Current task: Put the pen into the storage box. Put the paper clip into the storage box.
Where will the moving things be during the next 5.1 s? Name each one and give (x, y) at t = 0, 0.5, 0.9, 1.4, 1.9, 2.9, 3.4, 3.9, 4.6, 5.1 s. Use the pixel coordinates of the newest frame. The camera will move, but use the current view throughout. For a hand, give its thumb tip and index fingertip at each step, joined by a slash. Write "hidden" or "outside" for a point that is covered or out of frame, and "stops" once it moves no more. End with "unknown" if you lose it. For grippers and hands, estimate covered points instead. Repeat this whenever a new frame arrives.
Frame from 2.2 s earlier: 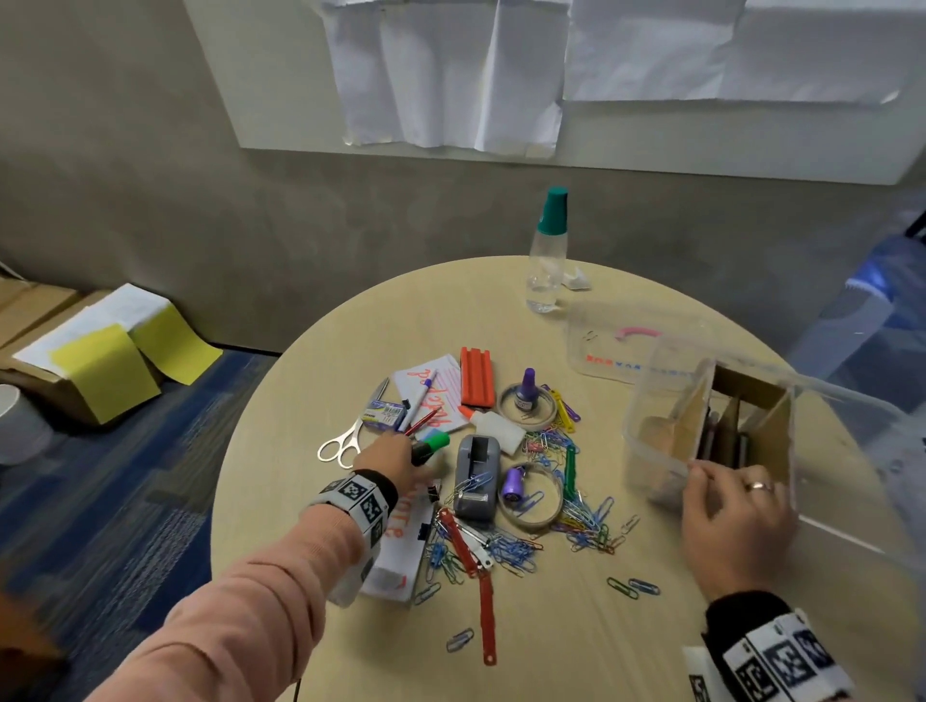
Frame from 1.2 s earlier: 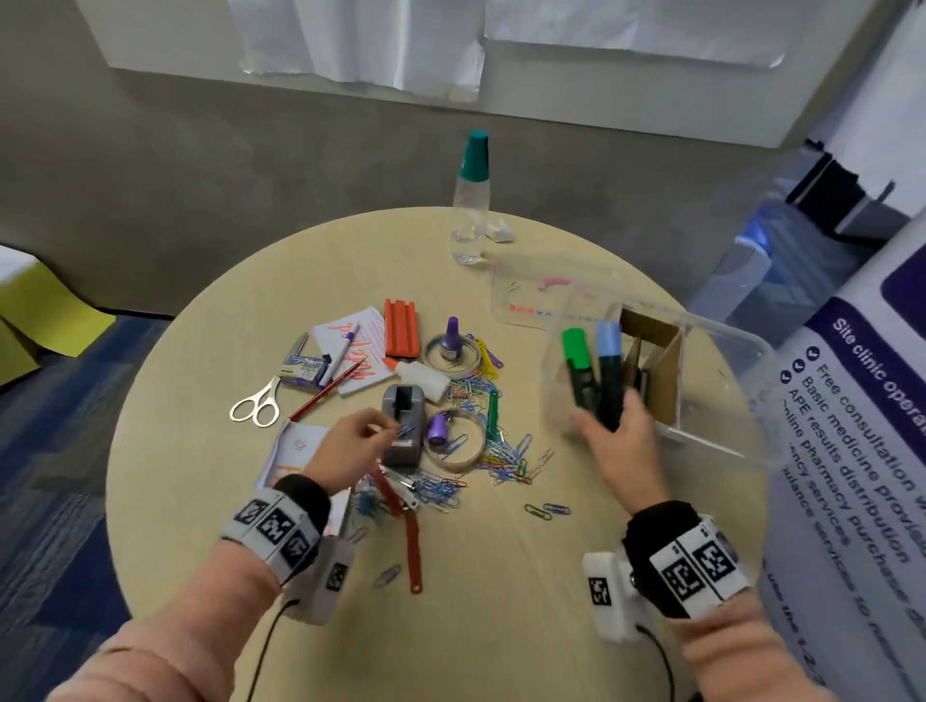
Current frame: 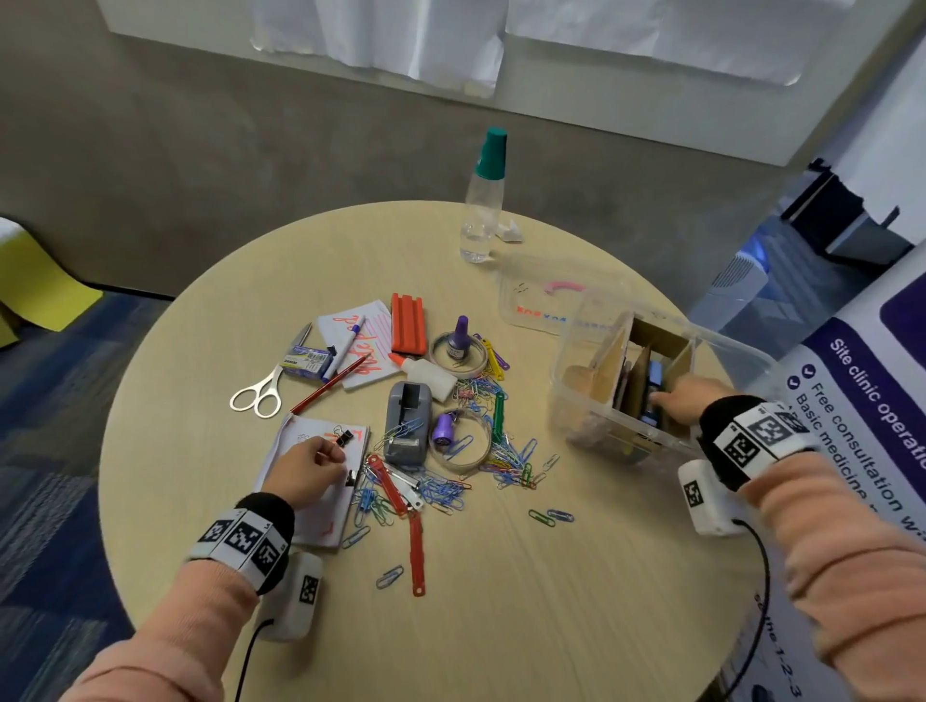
white pen and red pen: (336, 369) (336, 369) (336, 369) (368, 345) (366, 321) (447, 443) (670, 354) (641, 347) hidden hidden
left hand: (340, 472)/(341, 465) (349, 447)/(348, 454) (335, 370)/(329, 358) (357, 354)/(349, 345) (367, 299)/(376, 311) (461, 437)/(482, 448) (362, 434)/(372, 433) (331, 451)/(339, 454) (333, 457)/(336, 455) (451, 479)/(457, 461)
right hand: (651, 389)/(671, 398) (649, 384)/(646, 391) (476, 477)/(468, 478) (473, 475)/(463, 481) (468, 440)/(452, 446) (457, 483)/(447, 485) (679, 378)/(671, 386) (644, 373)/(643, 385) (586, 383)/(573, 379) (536, 525)/(546, 511)

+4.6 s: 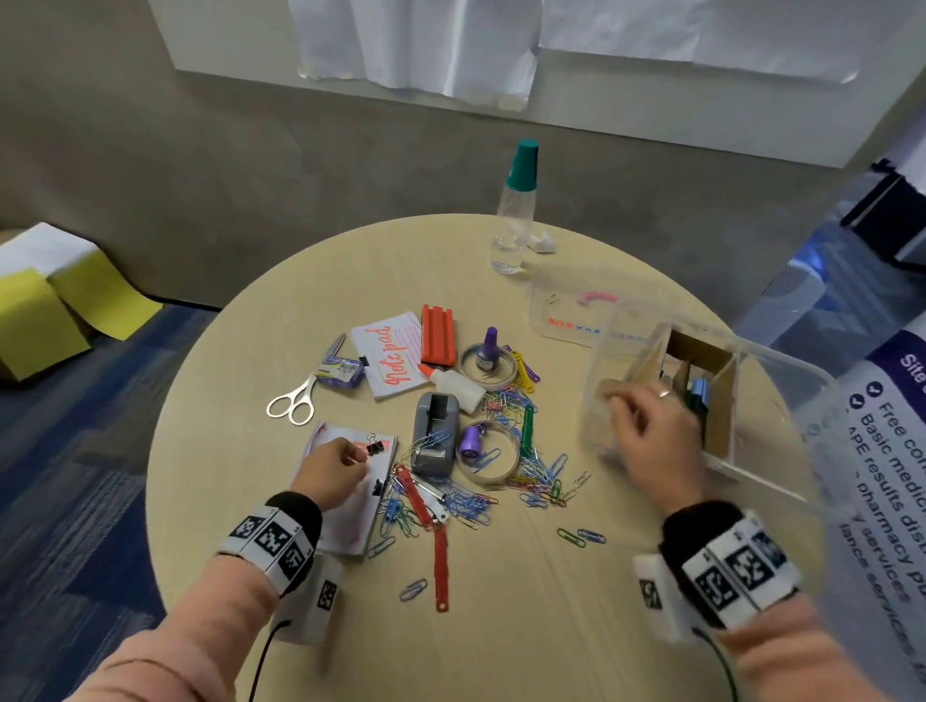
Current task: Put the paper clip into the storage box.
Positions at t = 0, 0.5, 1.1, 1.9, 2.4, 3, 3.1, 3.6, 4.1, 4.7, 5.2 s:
bunch of mostly blue paper clips: (467, 505) (472, 503) (490, 485) (423, 469) (424, 482) (472, 494) (480, 496) (523, 506) (617, 398) (607, 389) hidden
left hand: (361, 465)/(364, 463) (477, 492)/(484, 474) (496, 479)/(496, 478) (422, 423)/(426, 447) (444, 454)/(455, 459) (450, 464)/(462, 470) (446, 465)/(457, 469) (516, 446)/(528, 440) (539, 428)/(565, 418) (407, 492)/(428, 493) (487, 495)/(478, 484)
right hand: (618, 397)/(604, 393) (565, 544)/(577, 531) (557, 541)/(558, 544) (527, 499)/(533, 493) (549, 495)/(552, 507) (519, 487)/(528, 493) (520, 490)/(527, 502) (523, 467)/(496, 470) (604, 374)/(613, 385) (608, 366)/(593, 371) (543, 454)/(527, 450)

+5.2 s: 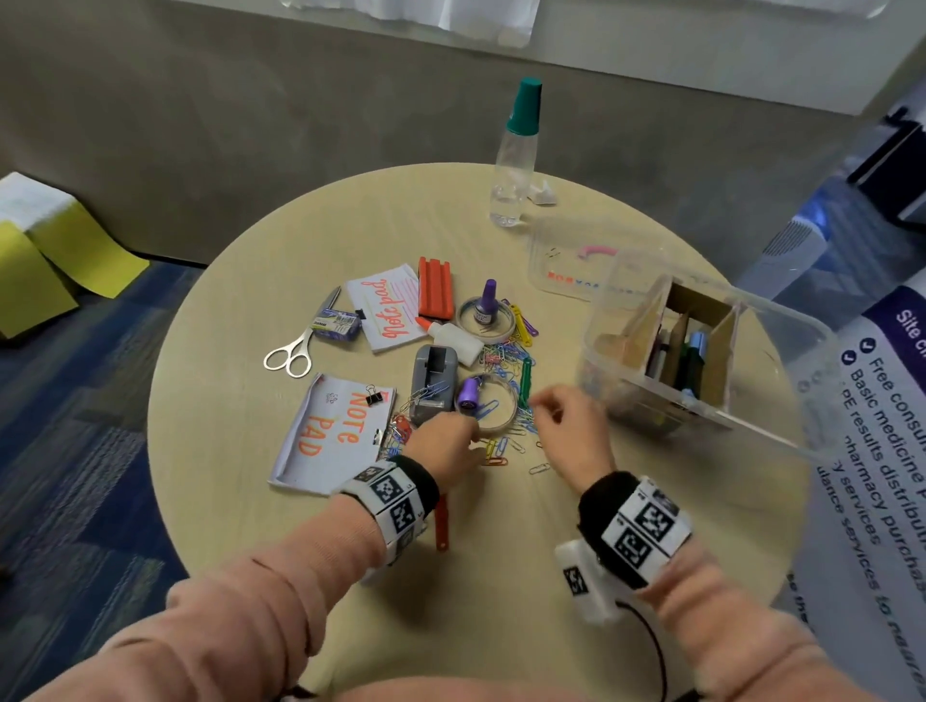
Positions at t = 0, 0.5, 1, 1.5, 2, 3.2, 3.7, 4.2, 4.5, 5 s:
small bunch of colored paper clips: (495, 452) (483, 442) (469, 430) hidden hidden hidden hidden (493, 381) (494, 374) hidden
few assorted paper clips: (550, 442) (550, 442) (550, 442) (549, 437) (532, 459) (533, 472) (582, 402) (639, 321) hidden hidden
left hand: (485, 444)/(476, 434) (484, 448)/(485, 446) (479, 396)/(483, 404) (500, 433)/(498, 437) (494, 429)/(498, 427) (473, 456)/(471, 442) (494, 388)/(493, 407) (501, 362)/(497, 370) (506, 355)/(514, 359) (662, 330)/(673, 335)
right hand: (541, 403)/(525, 400) (532, 477)/(535, 479) (584, 441)/(582, 439) (543, 438)/(558, 433) (529, 463)/(537, 453) (527, 483)/(533, 468) (554, 445)/(559, 458) (627, 295)/(614, 292) (561, 338)/(581, 344) (622, 434)/(625, 423)

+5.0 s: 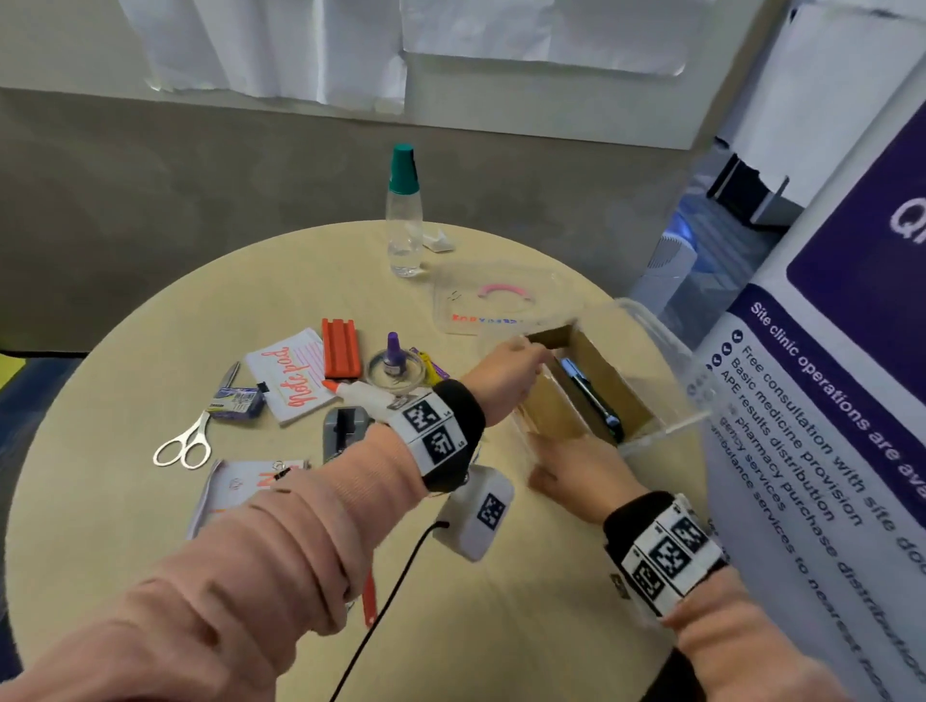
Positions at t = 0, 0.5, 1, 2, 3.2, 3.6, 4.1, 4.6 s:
bunch of blue paper clips: (460, 464) (460, 464) (469, 458) (494, 487) (501, 506) (512, 513) (525, 521) (526, 520)
bunch of silver paper clips: hidden (436, 487) (436, 487) (461, 466) (389, 439) hidden hidden hidden
left hand: (542, 361)/(550, 364) (418, 381)/(436, 379) (345, 503)/(360, 497) (443, 473)/(457, 458) (396, 403)/(390, 416) (404, 490)/(415, 484) (409, 492)/(405, 488) (391, 487)/(390, 480)
right hand: (529, 464)/(531, 451) (550, 438)/(548, 402) (454, 463)/(477, 453) (498, 493)/(482, 483) (488, 476)/(473, 483) (505, 477)/(517, 505) stops

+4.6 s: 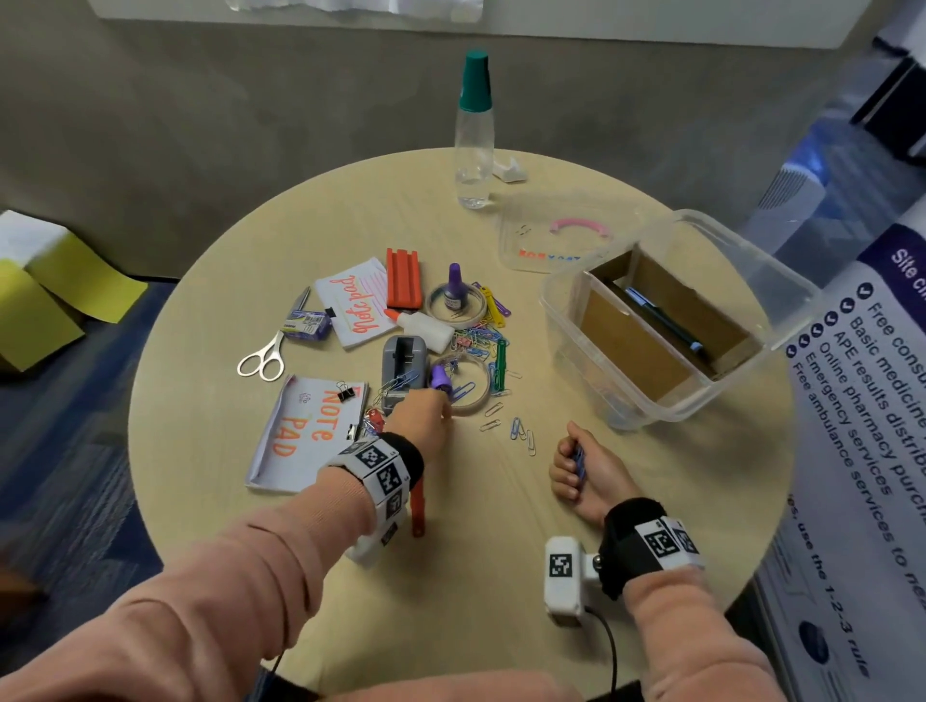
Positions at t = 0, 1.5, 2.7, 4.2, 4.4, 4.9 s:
bunch of blue paper clips: (579, 463) (584, 449) (586, 455) hidden (537, 424) (621, 395)
left hand: (445, 416)/(445, 411) (500, 390)/(498, 406) (505, 397)/(506, 406) (488, 408)/(484, 416) (493, 420)/(495, 414) (494, 378)/(498, 404)
right hand: (566, 423)/(569, 450) (576, 411)/(576, 428) (574, 412)/(577, 438) (500, 420)/(506, 422) (520, 424)/(524, 436) (606, 362)/(612, 377)

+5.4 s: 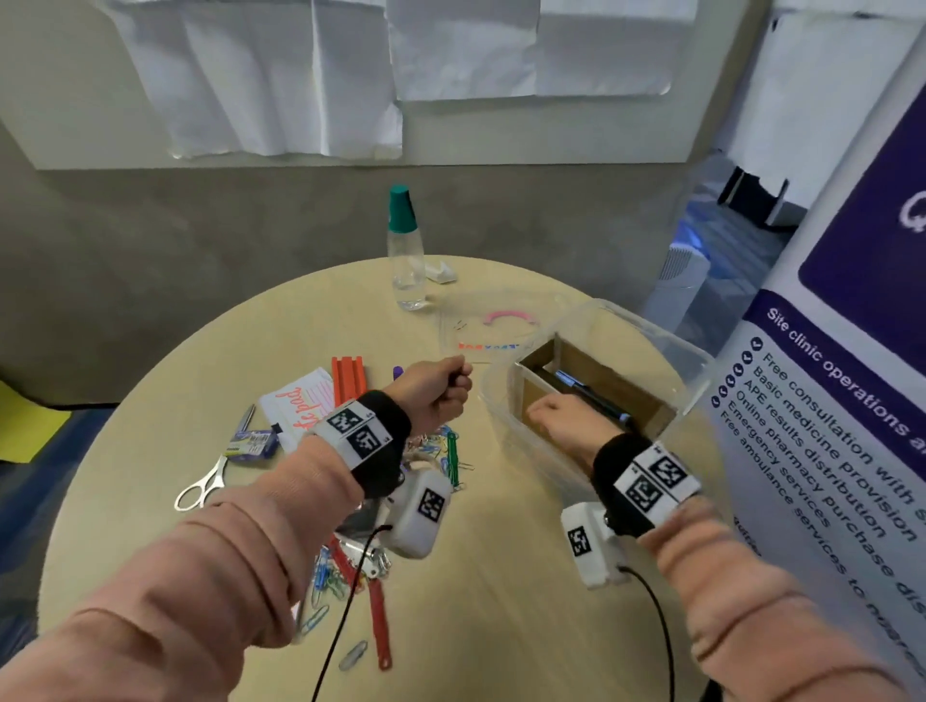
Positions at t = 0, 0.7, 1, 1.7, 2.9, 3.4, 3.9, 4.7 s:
red and white paper fasteners: (354, 562) (354, 562) (354, 562) (350, 545) (352, 560) (370, 565) (314, 508) hidden
red paper fastener strip: (379, 622) (379, 622) (379, 622) (379, 622) (379, 622) (379, 622) (379, 622) (376, 561)
yellow paper fastener strip: hidden hidden hidden hidden hidden (385, 518) (458, 519) (472, 493)
left hand: (457, 357)/(461, 371) (516, 355)/(538, 370) (371, 424)/(381, 431) (344, 546)/(330, 548) (347, 551)/(352, 540) (363, 554)/(367, 543) (323, 489)/(324, 503) (389, 524)/(376, 551)
right hand: (532, 410)/(517, 424) (593, 406)/(574, 411) (582, 410)/(567, 414) (361, 548)/(370, 540) (362, 536)/(363, 533) (408, 526)/(398, 534) (437, 509)/(445, 529) (449, 459)/(466, 461)

